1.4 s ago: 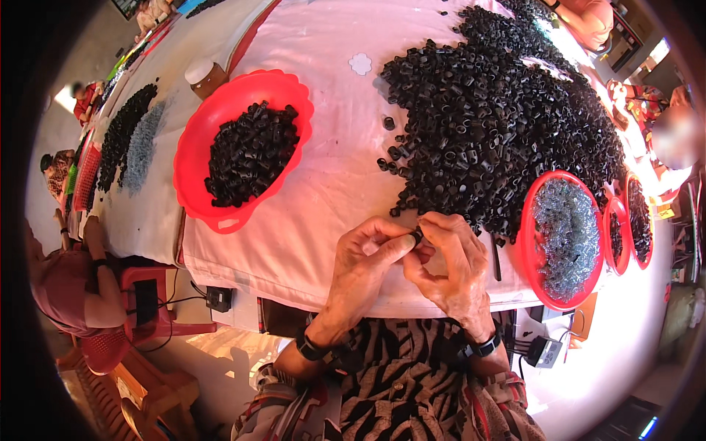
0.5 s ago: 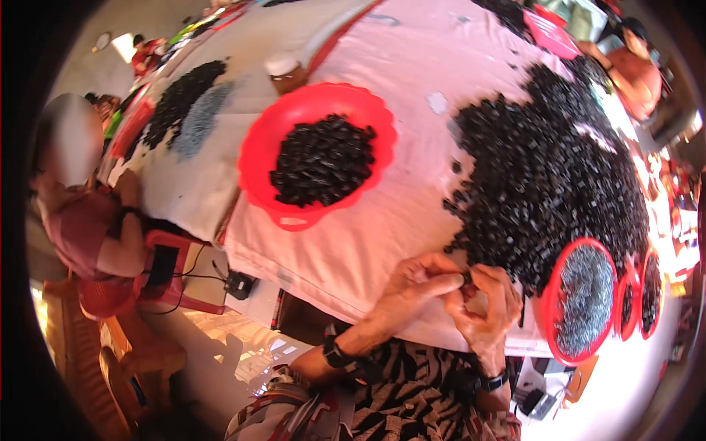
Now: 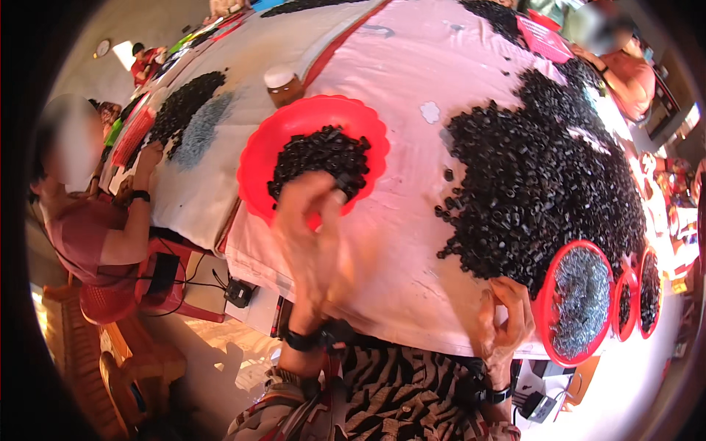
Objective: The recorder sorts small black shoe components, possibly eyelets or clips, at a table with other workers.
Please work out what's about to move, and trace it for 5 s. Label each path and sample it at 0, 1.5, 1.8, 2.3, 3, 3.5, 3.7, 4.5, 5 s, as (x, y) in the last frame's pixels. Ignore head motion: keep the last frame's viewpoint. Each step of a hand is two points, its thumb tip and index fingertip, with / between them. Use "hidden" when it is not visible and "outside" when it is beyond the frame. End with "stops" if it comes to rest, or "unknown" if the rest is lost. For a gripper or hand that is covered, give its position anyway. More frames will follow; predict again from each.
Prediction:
small black plastic cap: (441, 255) hidden (423, 260) (408, 260) (450, 293) (447, 292) (436, 278) (426, 269) (431, 271)
left hand: (334, 199)/(328, 183) (418, 249)/(440, 235) (409, 266)/(432, 247) (402, 267)/(415, 250) (442, 304)/(445, 287) (441, 298)/(444, 285) (430, 288)/(436, 270) (421, 279)/(428, 264) (427, 279)/(433, 265)
right hand: (488, 296)/(495, 286) (485, 289)/(490, 282) (485, 293)/(490, 284) (439, 281)/(437, 270) (461, 299)/(468, 284) (454, 300)/(458, 289) (501, 288)/(503, 279) (471, 278)/(472, 270) (465, 283)/(465, 280)

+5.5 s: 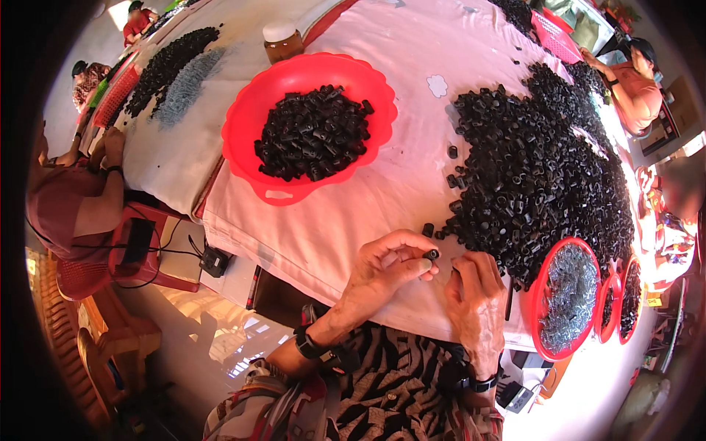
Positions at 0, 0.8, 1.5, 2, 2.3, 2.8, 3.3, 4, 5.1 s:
small black plastic cap: (431, 255) (439, 268) (439, 266) (440, 263) (437, 264) (432, 266) hidden hidden hidden
small black plastic cap: (428, 229) (428, 229) (428, 229) (428, 229) (428, 229) (428, 229) (428, 229) (416, 246) (426, 256)
left hand: (425, 263)/(433, 251) (431, 277)/(436, 264) (430, 271)/(438, 261) (431, 266)/(438, 261) (430, 265)/(434, 261) (423, 273)/(430, 262) (379, 220)/(390, 201) (415, 254)/(424, 235) (416, 260)/(421, 247)
right hand: (460, 274)/(459, 269) (451, 274)/(458, 263) (447, 271)/(453, 260) (435, 274)/(453, 254) (437, 274)/(449, 260) (439, 287)/(461, 272) (474, 286)/(482, 280) (460, 277)/(465, 269) (461, 291)/(459, 282)

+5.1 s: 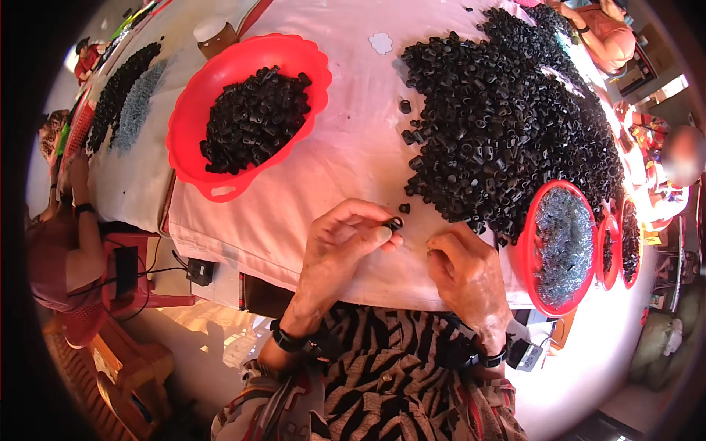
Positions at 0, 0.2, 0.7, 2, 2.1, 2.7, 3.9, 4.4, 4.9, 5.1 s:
small black plastic cap: (393, 224) (403, 229) (414, 236) (376, 212) (377, 211) (394, 224) (404, 225) stops
tiny black plastic insert: (405, 207) (405, 207) (405, 207) hidden hidden (417, 221) (408, 217) hidden hidden hidden
left hand: (381, 230)/(384, 215) (394, 235)/(397, 221) unknown
right hand: (440, 255)/(435, 246) (437, 242)/(441, 232) (428, 239)/(435, 229) (410, 228)/(406, 214) (408, 231)/(405, 214) (415, 236)/(425, 212) (413, 226)/(420, 215) (400, 240)/(413, 213) (398, 238)/(405, 220) (398, 236)/(409, 212)

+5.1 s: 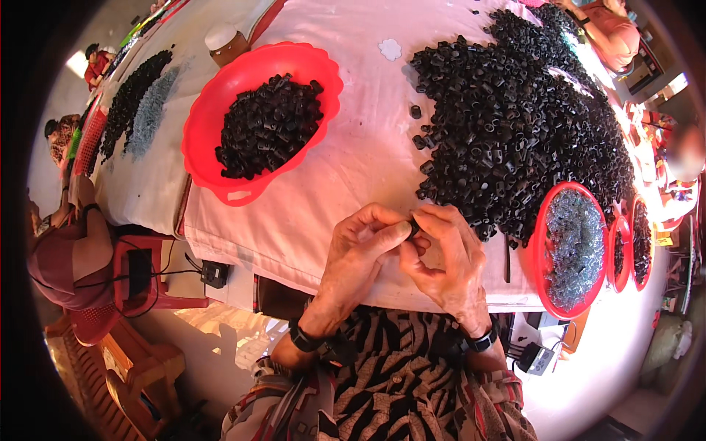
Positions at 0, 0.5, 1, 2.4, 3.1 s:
left hand: (403, 226)/(407, 227) (400, 225)/(407, 228) (401, 236)/(398, 222) (393, 212)/(399, 192) (354, 199)/(359, 178)
right hand: (410, 240)/(420, 216) (418, 237)/(434, 219) (429, 253)/(442, 229) (443, 253)/(446, 242) (449, 249)/(447, 241)

